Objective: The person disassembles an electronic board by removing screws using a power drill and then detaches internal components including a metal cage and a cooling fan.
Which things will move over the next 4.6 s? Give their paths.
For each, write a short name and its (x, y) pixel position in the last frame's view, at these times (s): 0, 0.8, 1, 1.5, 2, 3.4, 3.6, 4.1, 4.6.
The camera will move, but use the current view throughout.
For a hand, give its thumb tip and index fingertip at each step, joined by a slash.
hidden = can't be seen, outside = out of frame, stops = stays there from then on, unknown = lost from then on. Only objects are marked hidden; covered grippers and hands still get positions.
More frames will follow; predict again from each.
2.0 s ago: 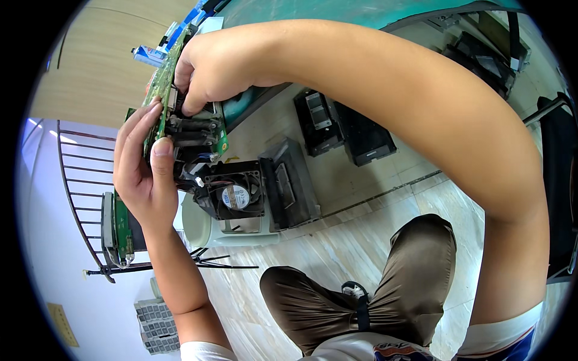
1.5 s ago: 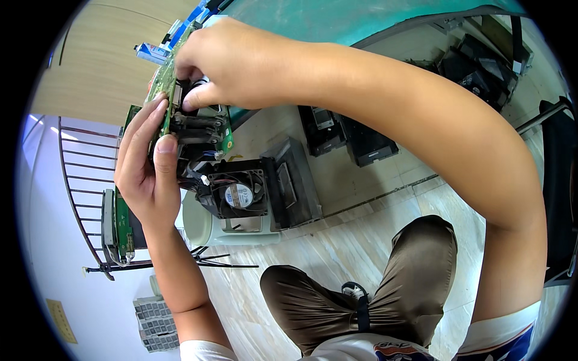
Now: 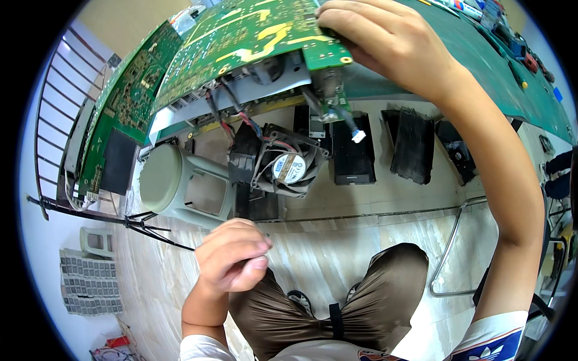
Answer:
green circuit board assembly with dangling fans: (248, 50) (239, 76) (242, 74) (240, 75) (243, 43) (248, 45) (252, 35) stops
left hand: (267, 255)/(263, 245) (318, 264)/(319, 261) (319, 262)/(319, 257) (319, 260)/(320, 253) (320, 255)/(323, 246) (292, 272)/(295, 264) (286, 312)/(291, 302) outside unknown
right hand: (343, 37)/(329, 14) (345, 32)/(337, 14) (349, 27)/(343, 12) (340, 33)/(333, 16) (371, 68)/(366, 59) (348, 101)/(352, 89) (354, 111)/(356, 97) (473, 278)/(455, 279) (470, 352)/(461, 354)

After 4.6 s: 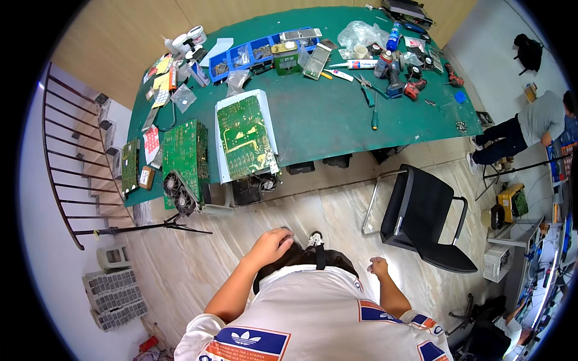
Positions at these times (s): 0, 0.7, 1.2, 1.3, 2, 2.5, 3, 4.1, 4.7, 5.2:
green circuit board assembly with dangling fans: (246, 138) (246, 138) (245, 131) (243, 134) (237, 119) (248, 116) stops
clear plastic bag of screws: (237, 81) (237, 81) (237, 81) (237, 81) (237, 81) (237, 81) (234, 85) (219, 62) (284, 75) (302, 96)
left hand: (291, 241)/(291, 236) (264, 178)/(263, 172) (239, 162)/(228, 156) (235, 164)/(222, 161) (238, 139)/(234, 133) (232, 104)/(228, 101) (233, 96)/(233, 96) (223, 86)/(225, 76) (253, 76)/(248, 73) (275, 107)/(273, 106)
right hand: (373, 259)/(369, 261) (363, 191)/(361, 195) (290, 138)/(289, 136) (279, 134)/(279, 132) (304, 129)/(316, 107) (304, 138)/(317, 112) (303, 138)/(315, 111) (266, 80)/(256, 82) (315, 77)/(294, 84) (327, 101)/(316, 105)

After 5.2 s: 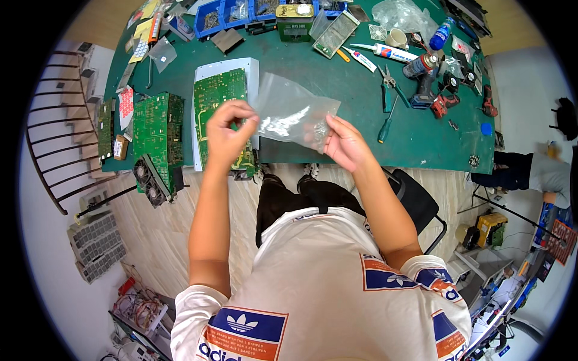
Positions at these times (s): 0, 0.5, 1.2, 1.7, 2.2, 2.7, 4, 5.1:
clear plastic bag of screws: (294, 113) (321, 125) (311, 117) (311, 116) stops
left hand: (255, 118)/(252, 116) (297, 133)/(296, 130) (291, 130)/(292, 128) (288, 126)/(292, 123) (295, 127)/(301, 122) (298, 130)/(299, 122) (308, 132)/(306, 130) (300, 129)/(297, 127)
right hand: (330, 115)/(314, 114) (343, 126)/(339, 125) (332, 116)/(332, 114) (317, 130)/(313, 122) (315, 132)/(310, 125) (316, 131)/(314, 125) (314, 133)/(315, 129) (307, 132)/(310, 128)

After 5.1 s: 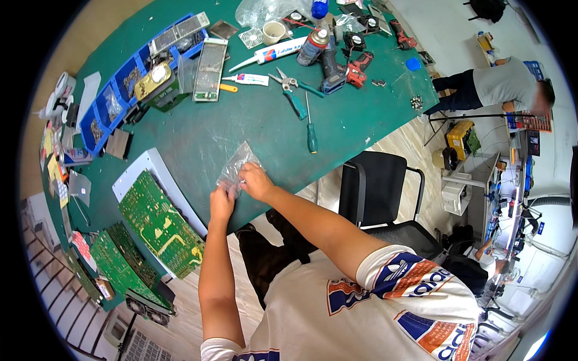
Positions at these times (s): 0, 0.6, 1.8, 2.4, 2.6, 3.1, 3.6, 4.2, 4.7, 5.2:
red and black drill without battery: (358, 69) (357, 72) (355, 80) (359, 83) stops
red and black impact driver with long bit: (403, 36) (403, 36) (403, 36) (403, 36) (403, 36) (400, 33) (400, 36) (427, 43) (280, 225) (268, 330)
left hand: (233, 186)/(230, 185) (231, 237)/(233, 238) (223, 253)/(222, 254) (236, 235)/(236, 233) (238, 231)/(237, 229) (269, 231)/(265, 233) (281, 224)/(278, 224) (317, 118)/(319, 122) (219, 189)/(236, 175) (259, 336)/(243, 338)
right hand: (241, 185)/(242, 180) (366, 79)/(360, 66) (349, 109)/(353, 89) (364, 189)/(371, 177) (386, 146)/(395, 136) (398, 39)/(406, 36) (391, 36)/(399, 30) (426, 47)/(430, 36) (300, 275)/(276, 228) (259, 314)/(243, 298)

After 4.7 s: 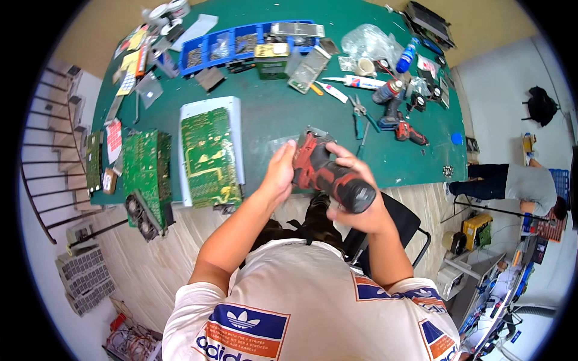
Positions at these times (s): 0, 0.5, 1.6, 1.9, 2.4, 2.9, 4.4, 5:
red and black impact driver with long bit: (330, 173) (265, 256) (311, 337) (273, 348) (208, 342) (201, 340) (241, 297) (260, 257)
small metal screw: hidden hidden (250, 306) (219, 313) (166, 297) (174, 288) (234, 253) (253, 205)
left hand: (289, 141)/(304, 140) (272, 243)/(263, 231) (234, 304)/(250, 301) (206, 309)/(220, 309) (157, 292)/(167, 293) (167, 284)/(177, 286) (230, 248)/(238, 251) (242, 221)/(251, 220)
right hand: (328, 212)/(336, 160) (261, 252)/(257, 231) (288, 306)/(291, 307) (260, 314)/(263, 316) (208, 312)/(207, 312) (207, 317)/(209, 307) (237, 288)/(247, 276) (252, 249)/(264, 236)

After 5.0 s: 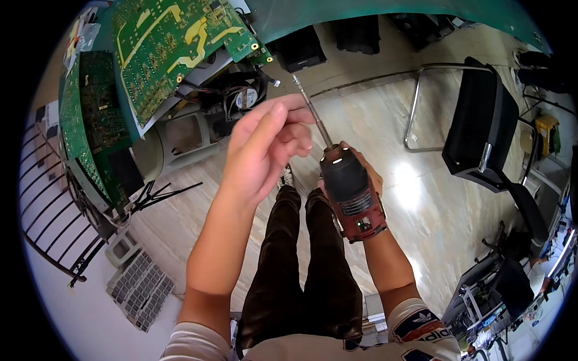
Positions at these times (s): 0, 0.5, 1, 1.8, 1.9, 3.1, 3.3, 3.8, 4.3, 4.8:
green circuit board assembly with dangling fans: (176, 50) (213, 46) (214, 33) (201, 27) (199, 27) (201, 2) (196, 14) (177, 29) stops
red and black impact driver with long bit: (352, 194) (325, 165) (309, 163) (304, 164) (304, 165) (293, 160) stops
small metal screw: (294, 78) (267, 63) (251, 61) (249, 62) (247, 64) hidden hidden hidden hidden hidden
left hand: (273, 103)/(301, 98) (234, 58)/(233, 15) (229, 52)/(239, 24) (227, 56)/(236, 26) (231, 60)/(239, 28) (223, 70)/(225, 35) (224, 119)/(214, 89) (240, 94)/(227, 67) (238, 74)/(239, 57) (236, 71)/(237, 62)
right hand: (319, 182)/(341, 142) (303, 154)/(312, 118) (297, 150)/(301, 113) (288, 153)/(293, 115) (287, 154)/(292, 116) (291, 144)/(292, 110) stops

